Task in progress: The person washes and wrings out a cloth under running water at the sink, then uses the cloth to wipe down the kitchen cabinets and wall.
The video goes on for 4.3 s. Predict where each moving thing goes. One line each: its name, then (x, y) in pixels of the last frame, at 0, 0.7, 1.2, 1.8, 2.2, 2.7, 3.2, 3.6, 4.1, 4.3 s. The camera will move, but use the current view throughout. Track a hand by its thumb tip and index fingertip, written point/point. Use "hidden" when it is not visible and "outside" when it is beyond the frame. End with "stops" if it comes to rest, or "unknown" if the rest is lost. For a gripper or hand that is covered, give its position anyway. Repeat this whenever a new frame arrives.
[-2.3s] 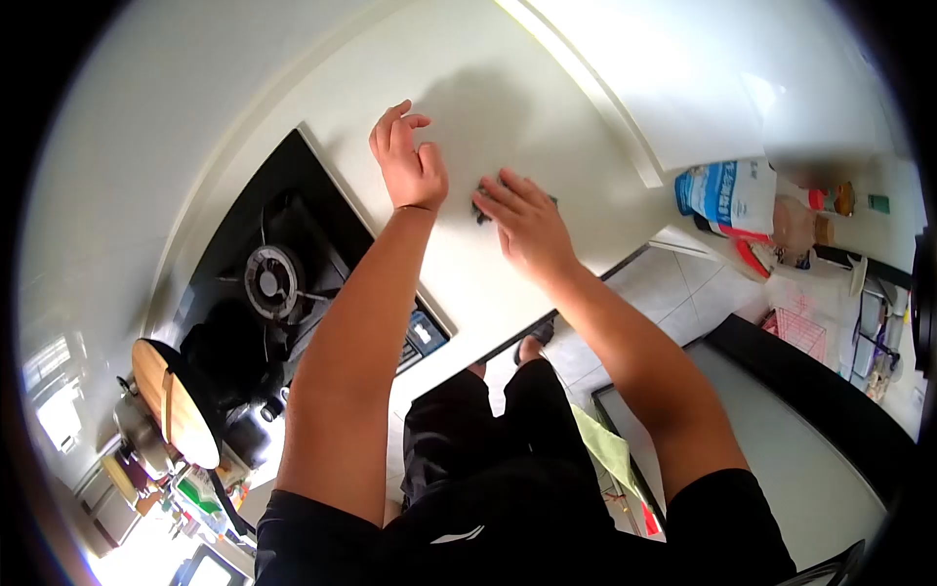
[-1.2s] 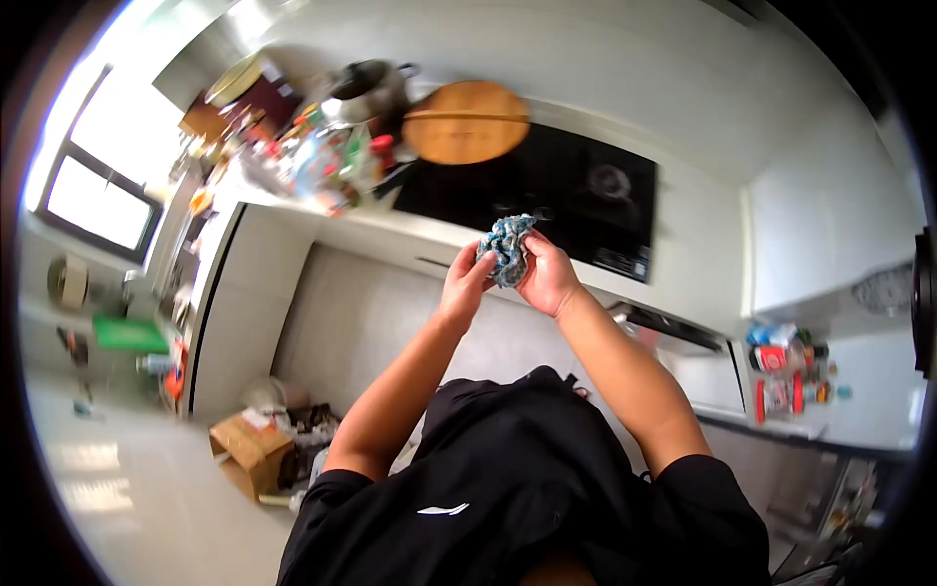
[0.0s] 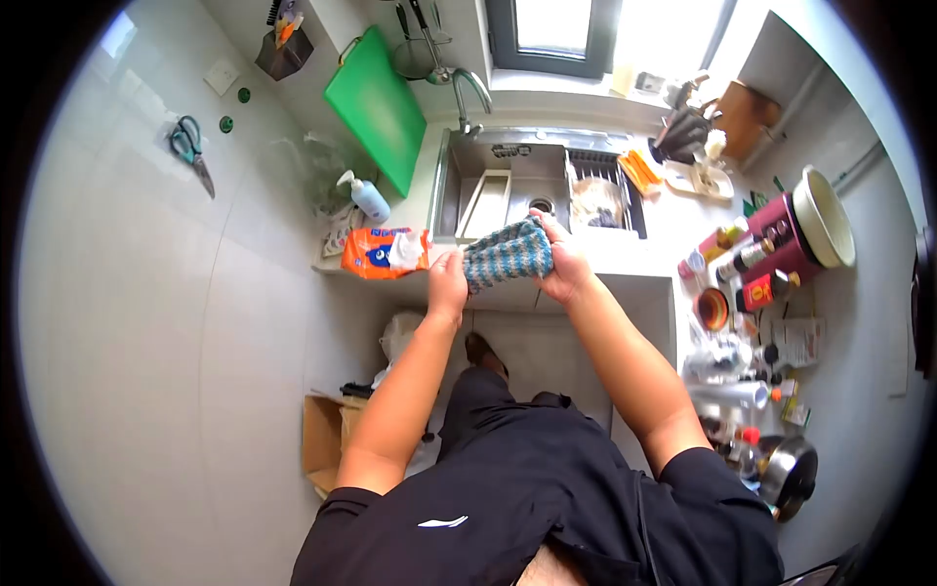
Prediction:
blue and grey striped cloth: (507, 255) (479, 166) (518, 163) (509, 166) (497, 175) (511, 167) (496, 166) (504, 165) (514, 165) (516, 169)
left hand: (456, 246)/(465, 249) (474, 156)/(483, 167) (513, 157)/(511, 161) (503, 160)/(498, 170) (497, 150)/(498, 158) (505, 163)/(506, 171) (498, 155)/(504, 156) (488, 150)/(498, 152) (512, 162)/(510, 161) (515, 167)/(515, 168)
right hand: (538, 216)/(524, 214) (490, 120)/(497, 130) (529, 159)/(524, 167) (502, 172)/(499, 178) (503, 163)/(498, 169) (513, 160)/(509, 164) (490, 171)/(491, 174) (494, 155)/(496, 167) (521, 150)/(516, 153) (527, 158)/(523, 161)

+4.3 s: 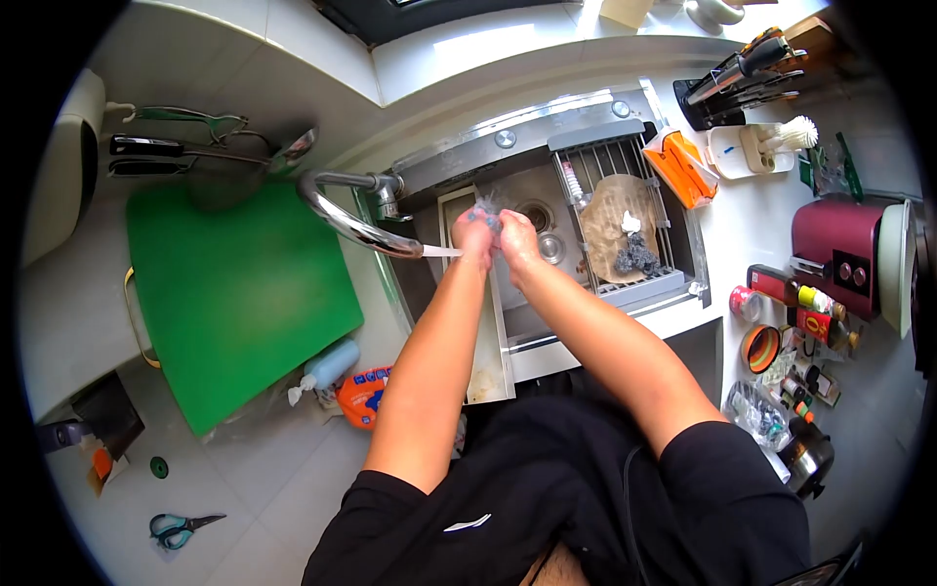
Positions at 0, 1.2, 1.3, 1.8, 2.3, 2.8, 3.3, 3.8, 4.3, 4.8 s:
blue and grey striped cloth: (488, 221) hidden hidden (489, 228) (458, 236) (466, 234) (474, 231) (486, 227) (485, 231) (483, 234)
left hand: (483, 212)/(482, 204) (444, 226)/(473, 217) (458, 221)/(480, 211) (474, 203)/(484, 208) (460, 226)/(444, 210) (438, 237)/(436, 229) (482, 231)/(482, 215) (481, 209)/(488, 214) (447, 231)/(456, 223) (445, 225)/(463, 223)
right hand: (500, 211)/(494, 208) (451, 228)/(461, 234) (460, 234)/(466, 238) (504, 218)/(497, 212) (460, 224)/(448, 228) (446, 225)/(448, 230) (495, 199)/(486, 210) (496, 206)/(479, 217) (459, 226)/(454, 230) (493, 219)/(490, 207)

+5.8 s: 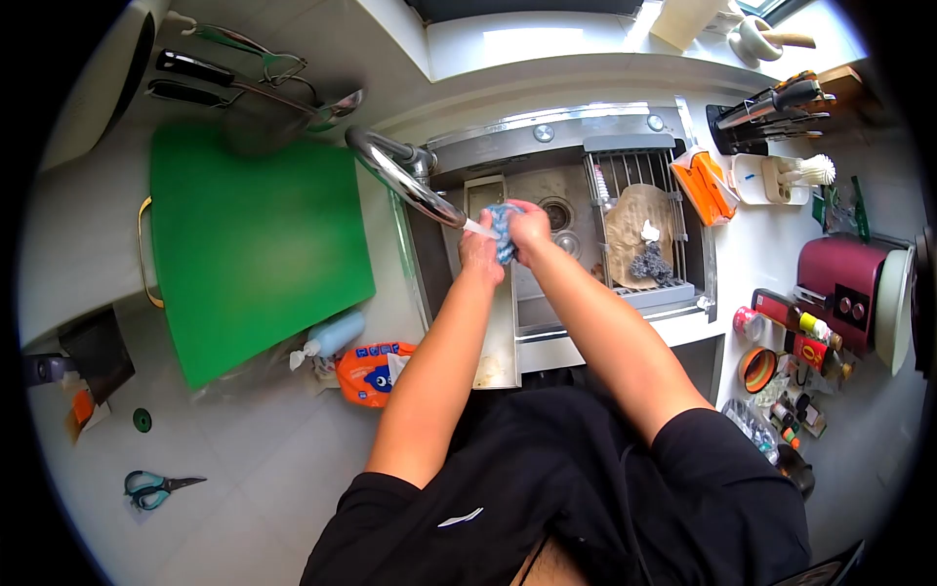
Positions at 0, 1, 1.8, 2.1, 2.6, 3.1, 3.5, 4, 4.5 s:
blue and grey striped cloth: (502, 230) (505, 230) (551, 231) (551, 229) (550, 227) (549, 224) (554, 250) (546, 246) (568, 255)
left hand: (486, 208)/(493, 211) (441, 178)/(448, 181) (550, 211)/(537, 190) (563, 206)/(561, 203) (566, 215)/(556, 214) (539, 222)/(543, 201) (547, 242)/(546, 236) (490, 252)/(476, 252) (528, 262)/(488, 216)
right hand: (505, 209)/(505, 201) (508, 203)/(505, 211) (566, 202)/(539, 210) (563, 202)/(544, 212) (544, 213)/(529, 222) (556, 209)/(546, 193) (566, 227)/(549, 213) (588, 214)/(581, 185) (613, 215)/(599, 206)

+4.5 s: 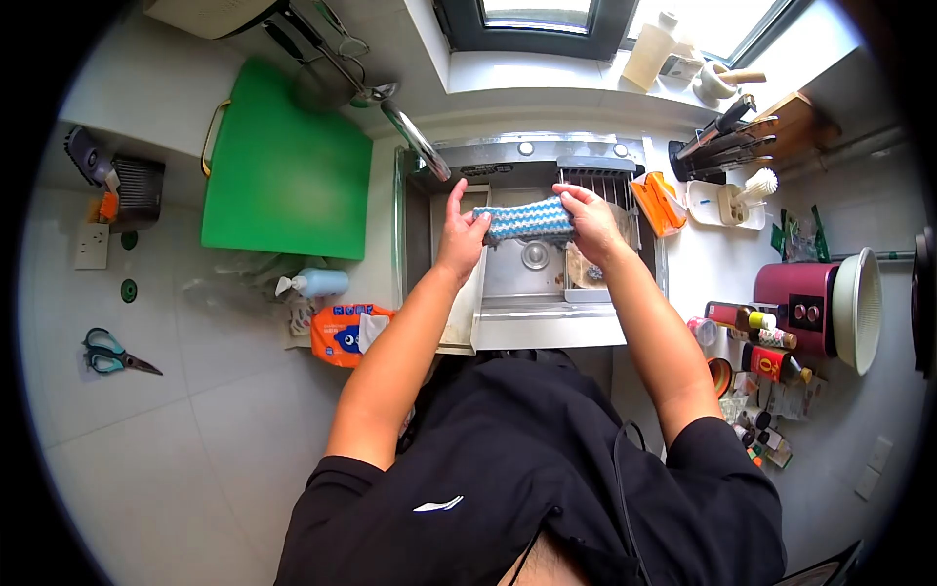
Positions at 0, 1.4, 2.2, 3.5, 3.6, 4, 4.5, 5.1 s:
blue and grey striped cloth: (524, 220) (517, 223) (513, 213) hidden hidden (520, 197) hidden hidden
left hand: (492, 217)/(468, 184) (501, 201)/(501, 195) (525, 225)/(535, 216) (514, 218)/(509, 218) (513, 214)/(506, 214) (510, 197)/(500, 199) (541, 251)/(513, 245) (511, 217)/(500, 221)
right hand: (563, 192)/(553, 186) (517, 239)/(523, 225) (552, 190)/(517, 183) (538, 216)/(542, 216) (538, 213)/(542, 214) (528, 207)/(525, 201) (524, 227)/(506, 213) (531, 208)/(534, 210)

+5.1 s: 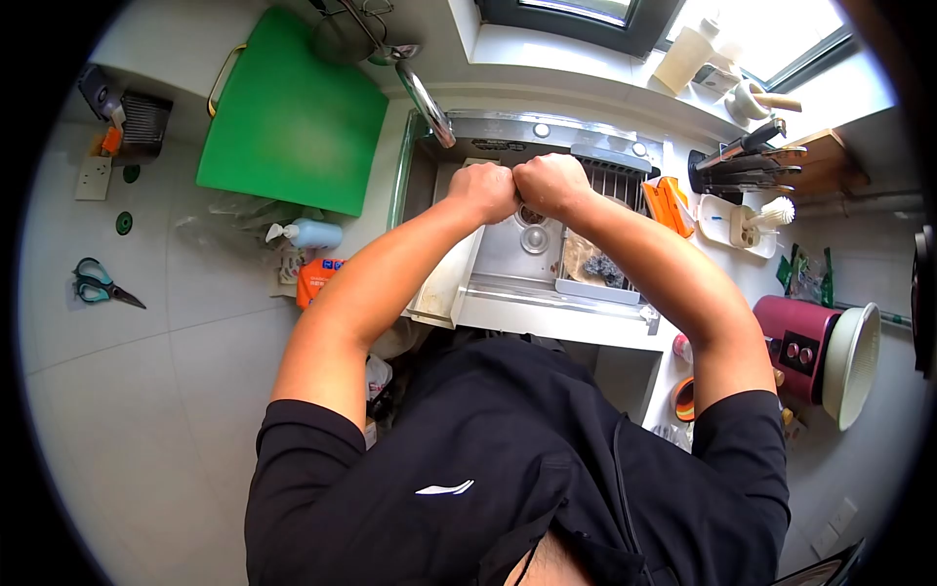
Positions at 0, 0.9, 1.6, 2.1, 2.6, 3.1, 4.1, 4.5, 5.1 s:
blue and grey striped cloth: hidden (466, 175) (591, 308) outside outside outside outside outside outside
left hand: (511, 195)/(499, 197) (495, 188)/(497, 119) (580, 316)/(593, 308) outside outside outside outside outside outside
right hand: (532, 188)/(535, 191) (487, 164)/(477, 136) (524, 542)/(533, 533) outside outside outside outside outside outside

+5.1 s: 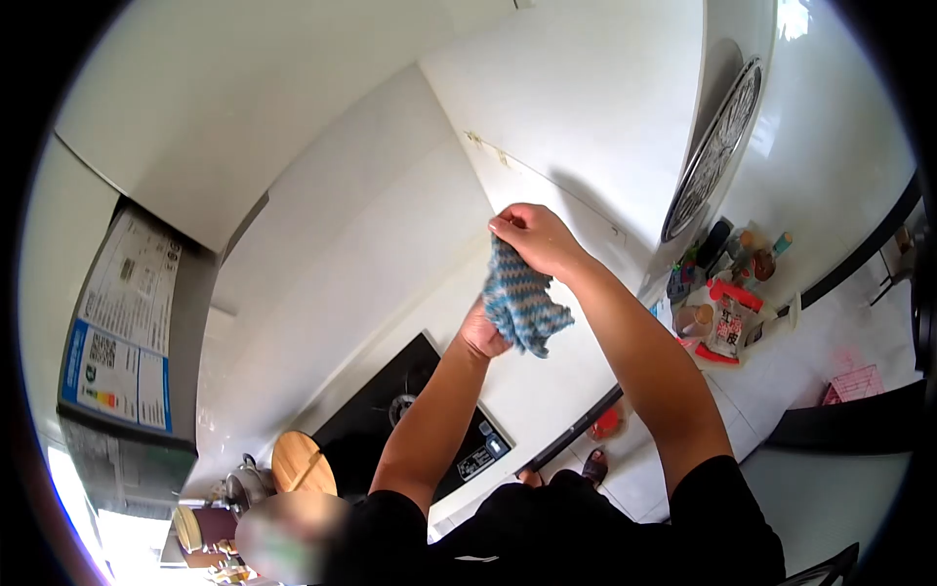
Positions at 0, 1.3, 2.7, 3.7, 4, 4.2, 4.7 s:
blue and grey striped cloth: (520, 297) (512, 250) (475, 264) (465, 210) (455, 109) (507, 89) (465, 97)
left hand: (516, 283)/(543, 276) (511, 255)/(504, 247) (444, 260)/(459, 267) (458, 189)/(445, 183) (433, 74)/(447, 59) (498, 73)/(491, 50) (438, 66)/(470, 49)
right hand: (492, 224)/(497, 230) (560, 289)/(554, 283) (473, 247)/(479, 241) (503, 271)/(496, 267) (509, 187)/(506, 171) (531, 153)/(528, 132) (541, 208)/(537, 203)

